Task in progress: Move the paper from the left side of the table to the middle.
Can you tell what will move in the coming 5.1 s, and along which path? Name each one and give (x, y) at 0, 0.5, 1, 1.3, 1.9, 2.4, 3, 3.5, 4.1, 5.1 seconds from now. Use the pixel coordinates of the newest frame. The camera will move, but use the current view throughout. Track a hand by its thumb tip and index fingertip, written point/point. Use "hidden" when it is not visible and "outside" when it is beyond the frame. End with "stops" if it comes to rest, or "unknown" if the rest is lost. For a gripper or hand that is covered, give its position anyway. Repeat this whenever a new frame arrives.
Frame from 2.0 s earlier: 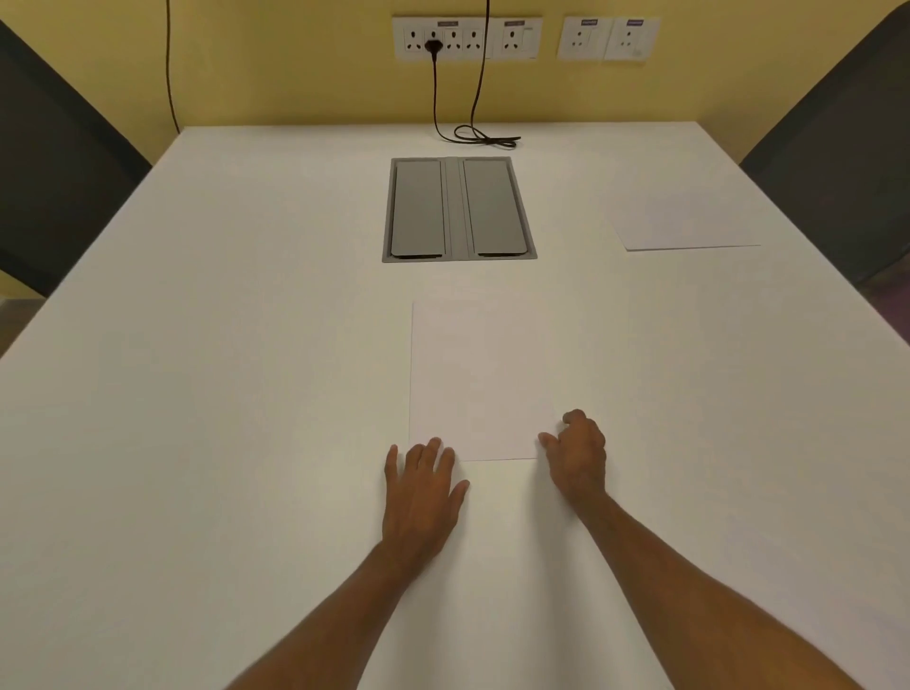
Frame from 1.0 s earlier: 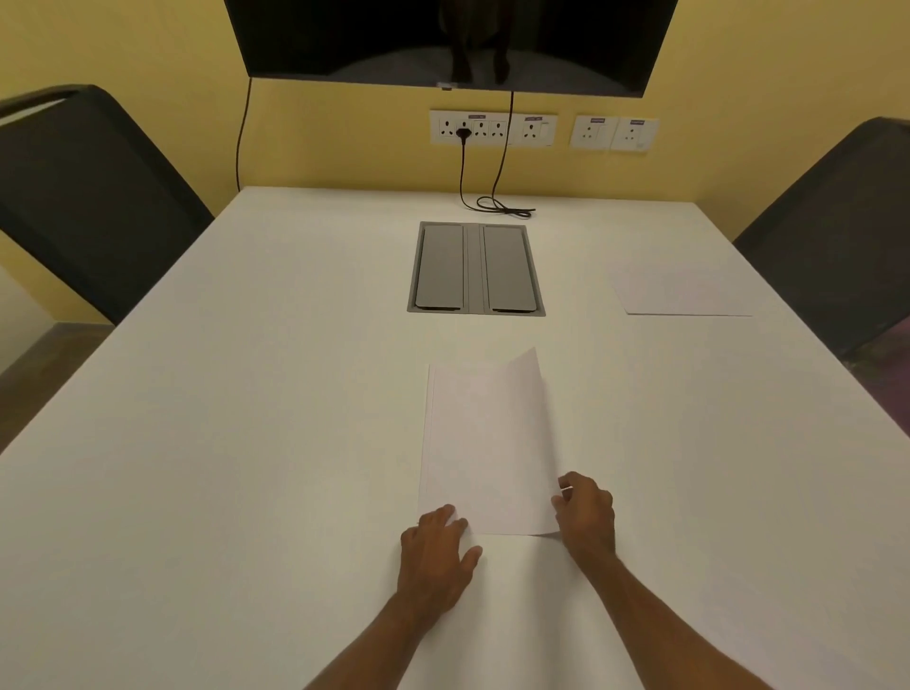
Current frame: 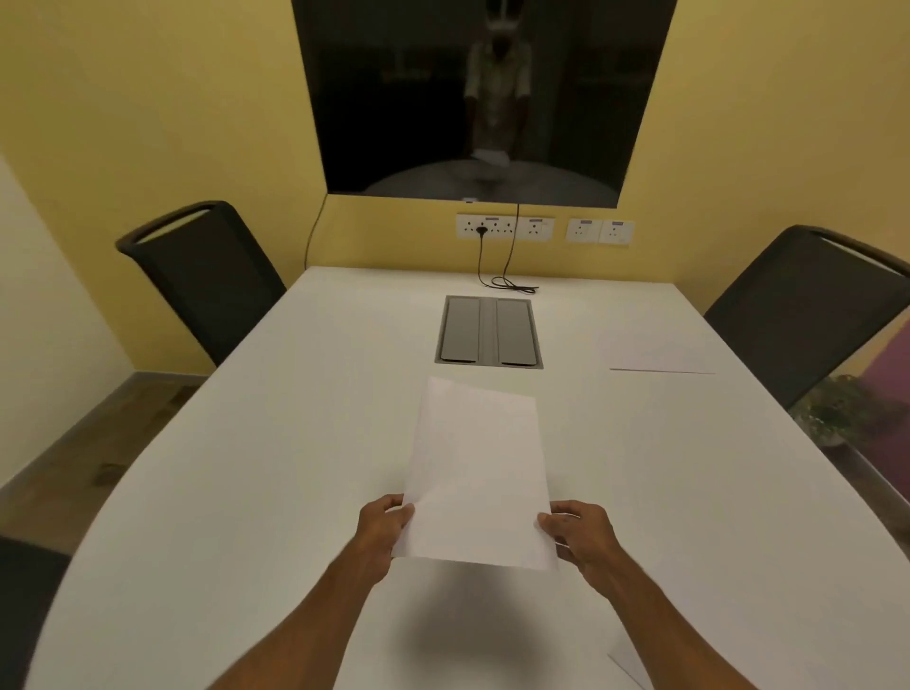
white paper sheet: (478, 471) (320, 554) (14, 665) outside (138, 524) (191, 522) (200, 575) (223, 592) (218, 595) (238, 595)
left hand: (411, 511)/(415, 504) (202, 638)/(211, 626) outside outside outside/(7, 548) (82, 527)/(99, 511) (138, 550)/(144, 535) (166, 566)/(180, 551) (163, 571)/(180, 549) (165, 591)/(224, 548)
right hand: (540, 521)/(540, 514) (383, 578)/(386, 563) outside/(116, 666) outside/(81, 675) (170, 579)/(199, 562) (194, 593)/(221, 584) (168, 655)/(191, 654) (186, 665)/(207, 671) (172, 676)/(190, 683) (166, 675)/(237, 634)

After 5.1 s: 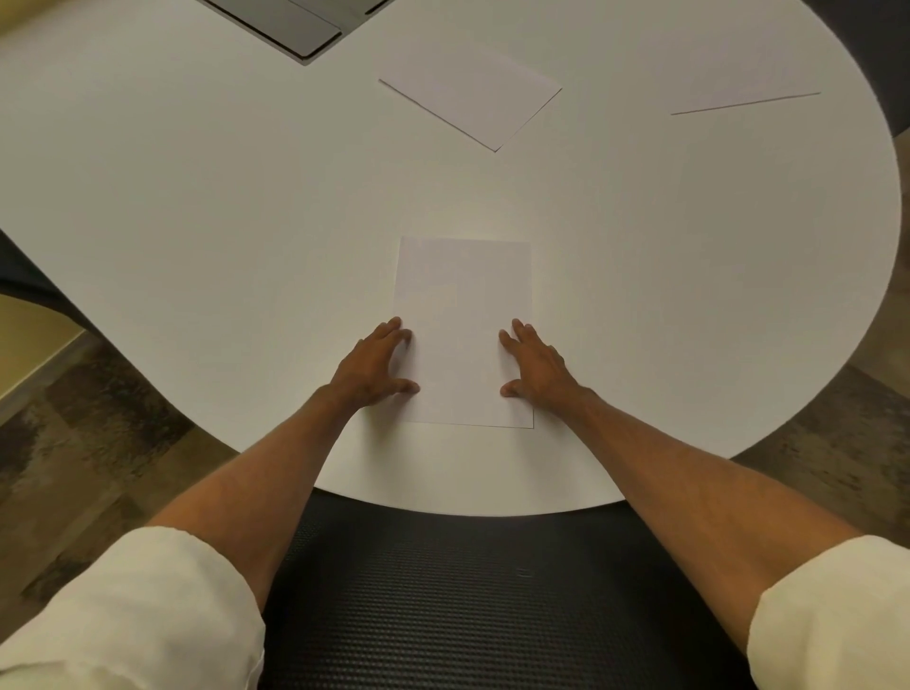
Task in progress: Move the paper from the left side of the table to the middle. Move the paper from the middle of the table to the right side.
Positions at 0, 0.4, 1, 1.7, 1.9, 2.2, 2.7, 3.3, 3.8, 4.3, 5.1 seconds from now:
white paper sheet: (469, 91) (469, 91) (469, 91) (469, 91) (469, 91) (469, 91) (469, 91) (469, 91) (469, 91) (476, 98) (514, 64)
left hand: (417, 387)/(405, 330) (425, 382)/(403, 323) (424, 330)/(385, 281) (792, 262)/(702, 201) (882, 237)/(790, 177) (883, 202)/(801, 148) (725, 102)/(664, 70) (589, 75)/(539, 71) (513, 104)/(478, 111) (501, 124)/(475, 119) (550, 82)/(550, 73)
right hand: (504, 390)/(509, 327) (510, 387)/(509, 327) (524, 347)/(544, 286) (840, 244)/(843, 149) outside outside/(903, 98) (749, 89)/(734, 30) (619, 47)/(611, 20) (545, 78)/(542, 56) (539, 69)/(543, 62) (610, 25)/(597, 21)

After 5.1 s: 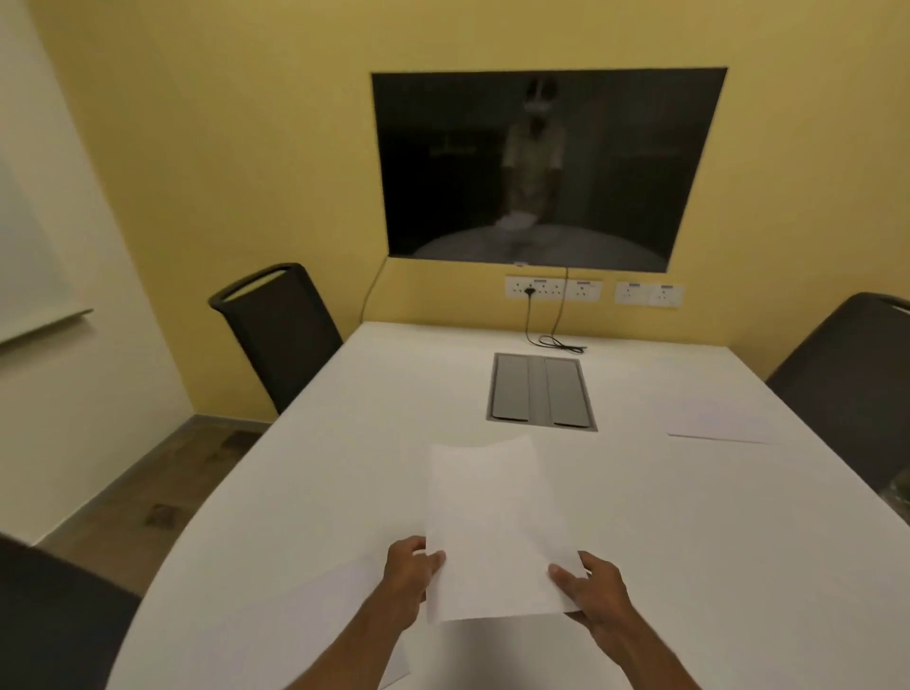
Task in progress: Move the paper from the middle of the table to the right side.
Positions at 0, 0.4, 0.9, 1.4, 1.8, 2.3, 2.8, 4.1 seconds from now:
white paper sheet: (498, 529) (295, 524) outside outside outside outside (1, 346) (297, 274)
left hand: (443, 558)/(445, 552) (190, 583)/(197, 570) outside outside outside outside outside (267, 261)/(270, 260)
right hand: (549, 575)/(551, 563) (347, 554)/(354, 549) outside outside outside outside outside/(3, 358) (274, 280)/(284, 284)

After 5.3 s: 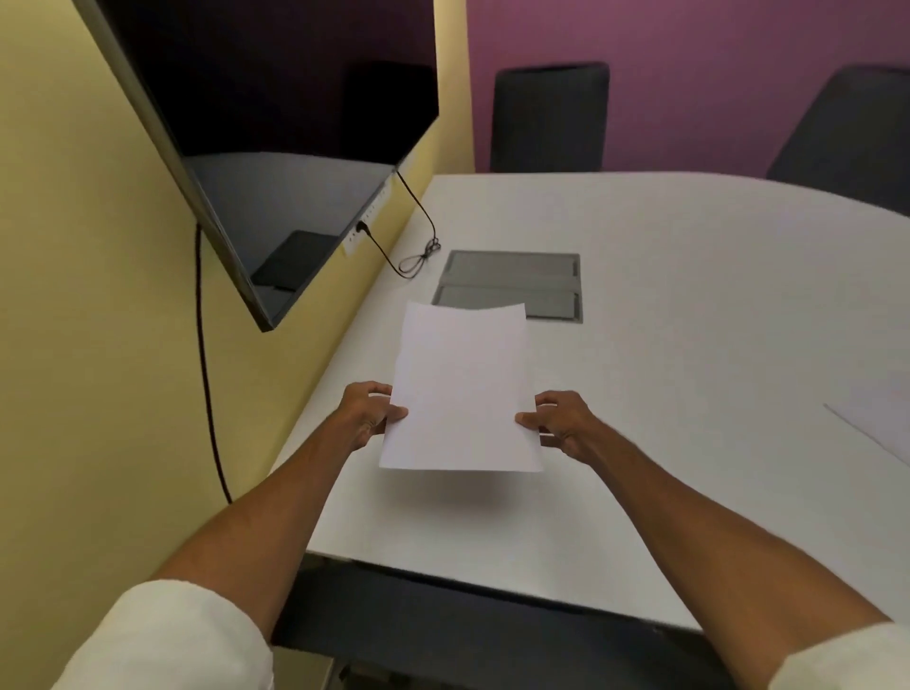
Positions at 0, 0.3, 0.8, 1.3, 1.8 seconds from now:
white paper sheet: (462, 386) (471, 411) (481, 429) (475, 436) (475, 439)
left hand: (406, 417)/(398, 397) (419, 437)/(414, 416) (436, 455)/(429, 436) (430, 463)/(420, 443) (433, 461)/(424, 429)
right hand: (517, 419)/(524, 407) (516, 448)/(525, 436) (518, 467)/(526, 456) (513, 474)/(529, 460) (509, 479)/(521, 450)

